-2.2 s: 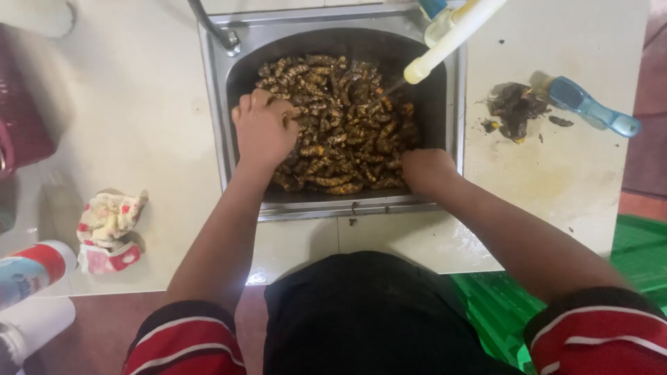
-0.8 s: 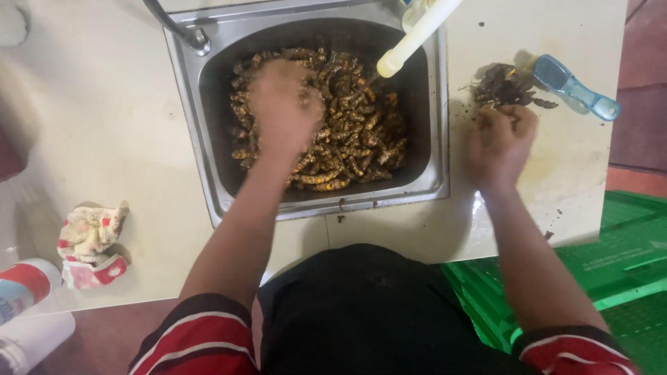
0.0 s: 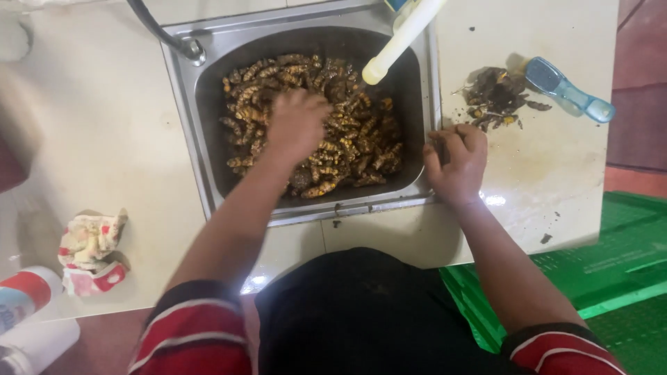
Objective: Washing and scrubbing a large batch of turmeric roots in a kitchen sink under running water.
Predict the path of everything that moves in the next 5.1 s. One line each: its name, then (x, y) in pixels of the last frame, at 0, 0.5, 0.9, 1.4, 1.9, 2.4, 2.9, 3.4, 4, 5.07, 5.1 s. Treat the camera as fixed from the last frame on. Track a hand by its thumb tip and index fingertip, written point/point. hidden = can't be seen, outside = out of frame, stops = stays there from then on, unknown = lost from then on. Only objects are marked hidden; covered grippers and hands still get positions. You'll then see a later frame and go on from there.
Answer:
left hand: (315, 131)/(317, 116) (357, 95)/(362, 90) (364, 85)/(362, 85) (332, 73)/(334, 69) (313, 176)/(312, 166) (264, 100)/(259, 87) (367, 135)/(367, 125) (307, 88)/(311, 77) (282, 86)/(273, 73) (277, 98)/(272, 90) (280, 96)/(277, 89)
right hand: (430, 145)/(435, 136) (384, 120)/(383, 113) (364, 101)/(363, 107) (351, 131)/(351, 102) (371, 136)/(378, 106) (424, 156)/(435, 138) (420, 144)/(430, 131) (494, 118)/(524, 93) (390, 150)/(389, 142) (338, 76)/(327, 93) (337, 81)/(325, 94)

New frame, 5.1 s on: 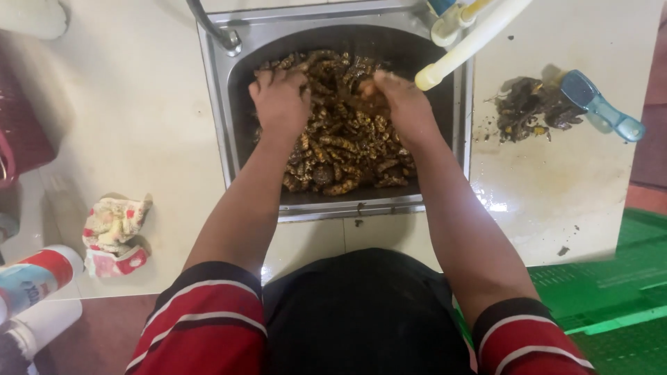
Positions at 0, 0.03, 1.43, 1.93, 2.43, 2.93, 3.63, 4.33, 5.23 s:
left hand: (311, 90)/(307, 82) (315, 89)/(311, 81) (398, 84)/(409, 90) (411, 46)/(404, 95) (336, 107)/(333, 114) (338, 121)/(339, 120) (374, 116)/(371, 116) (356, 75)/(352, 84) (332, 93)/(351, 81)
right hand: (382, 73)/(367, 89) (381, 78)/(365, 90) (422, 108)/(415, 99) (482, 125)/(479, 117) (410, 119)/(407, 111) (388, 76)/(392, 74) (382, 130)/(384, 114) (535, 117)/(556, 96) (516, 113)/(541, 86)

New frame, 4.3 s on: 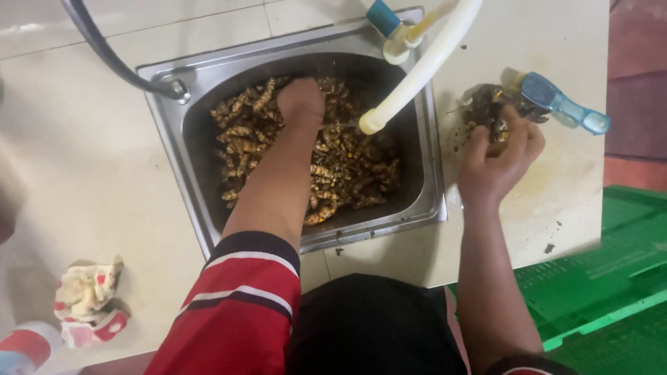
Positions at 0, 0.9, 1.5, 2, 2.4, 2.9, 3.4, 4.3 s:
left hand: (315, 100)/(314, 109) (287, 129)/(306, 113) (287, 144)/(277, 126) (283, 115)/(278, 114) (323, 165)/(308, 158) (324, 193)/(316, 183) (329, 142)/(316, 127) (341, 140)/(335, 134)
right hand: (492, 131)/(508, 109) (472, 129)/(493, 100) (310, 126)/(305, 111) (328, 186)/(332, 173) (336, 145)/(338, 137) (309, 116)/(313, 104) (351, 149)/(351, 136) (349, 146)/(351, 130)

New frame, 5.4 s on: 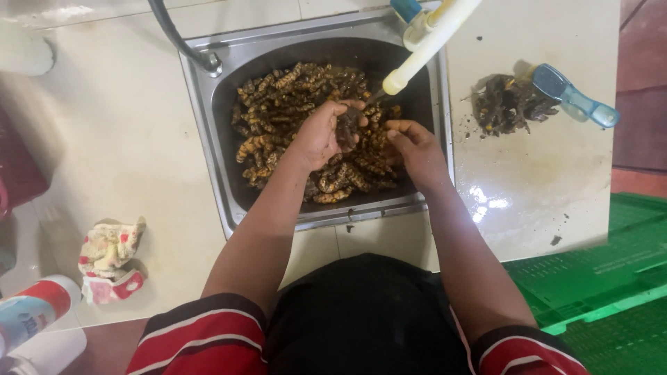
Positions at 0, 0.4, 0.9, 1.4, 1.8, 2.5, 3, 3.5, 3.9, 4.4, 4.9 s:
dark muddy root piece: (348, 127) (368, 154) (515, 130) (509, 139) stops
left hand: (346, 108)/(364, 105) (386, 122)/(368, 125) (390, 52)/(392, 90) (290, 112)/(303, 120) (296, 115)/(282, 115) (375, 110)/(374, 107) (445, 136)/(434, 134) (427, 84)/(402, 93) (390, 154)/(384, 141) (398, 91)/(392, 98) (380, 90)/(385, 82)
right hand: (388, 132)/(387, 125) (367, 151)/(373, 135) (520, 149)/(549, 125) (533, 169)/(561, 134) (466, 154)/(462, 140) (445, 149)/(452, 142) stops

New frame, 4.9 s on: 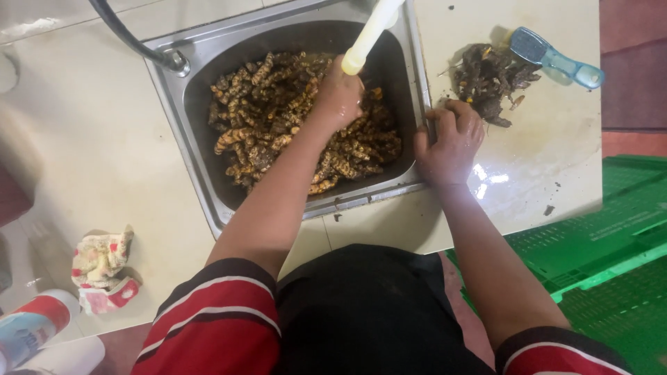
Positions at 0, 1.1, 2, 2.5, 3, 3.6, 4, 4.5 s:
handful of turmeric roots: (352, 92) (336, 88) (342, 95) (339, 94) (346, 100) (349, 99) (346, 99) (352, 107)
left hand: (353, 72)/(359, 63) (344, 72)/(341, 75) (332, 73)/(345, 75) (318, 52)/(335, 71) (336, 66)/(347, 80) (341, 68)/(348, 87) (334, 60)/(346, 84) (355, 57)/(365, 75)
right hand: (428, 129)/(431, 118) (428, 130)/(431, 119) (351, 87)/(339, 112) (337, 103)/(336, 112) (353, 109)/(341, 123) (350, 107)/(342, 108) (350, 105)/(349, 127) (347, 140)/(340, 146)

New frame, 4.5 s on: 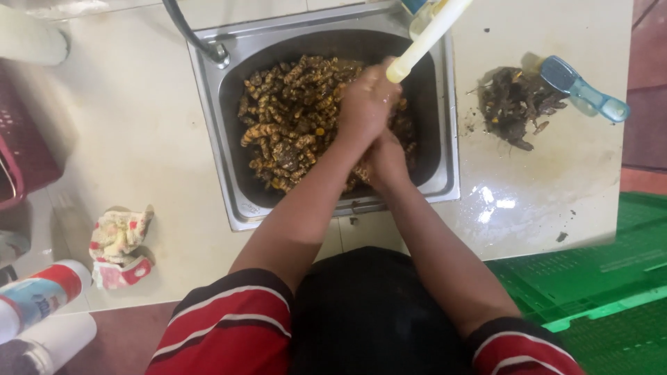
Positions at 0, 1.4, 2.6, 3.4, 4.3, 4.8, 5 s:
small bunch of turmeric roots: hidden hidden (360, 80) (375, 105) (374, 90) (387, 104) (389, 96)
left hand: (394, 68)/(400, 85) (385, 112)/(379, 101) (372, 75)/(373, 78) (376, 85)/(387, 81) (359, 61)/(388, 76) (389, 71)/(391, 112) (390, 83)/(394, 92)
right hand: (373, 147)/(366, 151) (396, 107)/(378, 122) (451, 151)/(451, 133) (449, 151)/(452, 134) (451, 155)/(452, 134) (450, 153)/(453, 133) (447, 150)/(453, 133)

